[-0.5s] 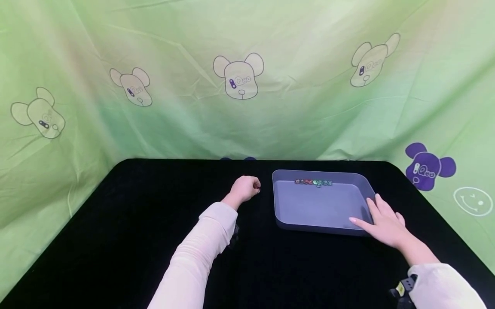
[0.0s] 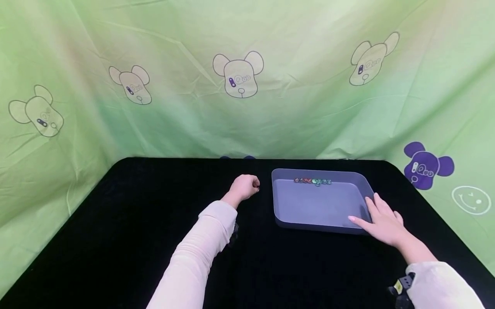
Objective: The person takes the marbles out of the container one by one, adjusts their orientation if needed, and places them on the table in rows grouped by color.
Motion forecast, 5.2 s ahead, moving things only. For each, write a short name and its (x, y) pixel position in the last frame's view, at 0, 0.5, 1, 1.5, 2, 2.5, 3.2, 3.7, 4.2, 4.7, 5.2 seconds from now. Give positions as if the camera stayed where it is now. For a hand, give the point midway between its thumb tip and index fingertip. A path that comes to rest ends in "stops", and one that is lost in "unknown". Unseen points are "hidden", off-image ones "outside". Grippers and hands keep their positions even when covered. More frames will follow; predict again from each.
left hand: (271, 188) (270, 184) (268, 184) (273, 184) (283, 185) (290, 186) (299, 187) (304, 187) (308, 186) (307, 183) (309, 180)

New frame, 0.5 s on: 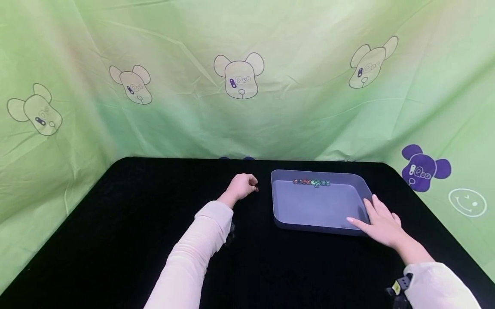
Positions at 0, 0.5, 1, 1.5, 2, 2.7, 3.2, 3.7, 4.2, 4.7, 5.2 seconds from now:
left hand: (269, 185) (267, 184) (272, 185) (282, 186) (289, 186) (298, 188) (303, 188) (307, 187) (306, 185) (308, 181) (312, 178)

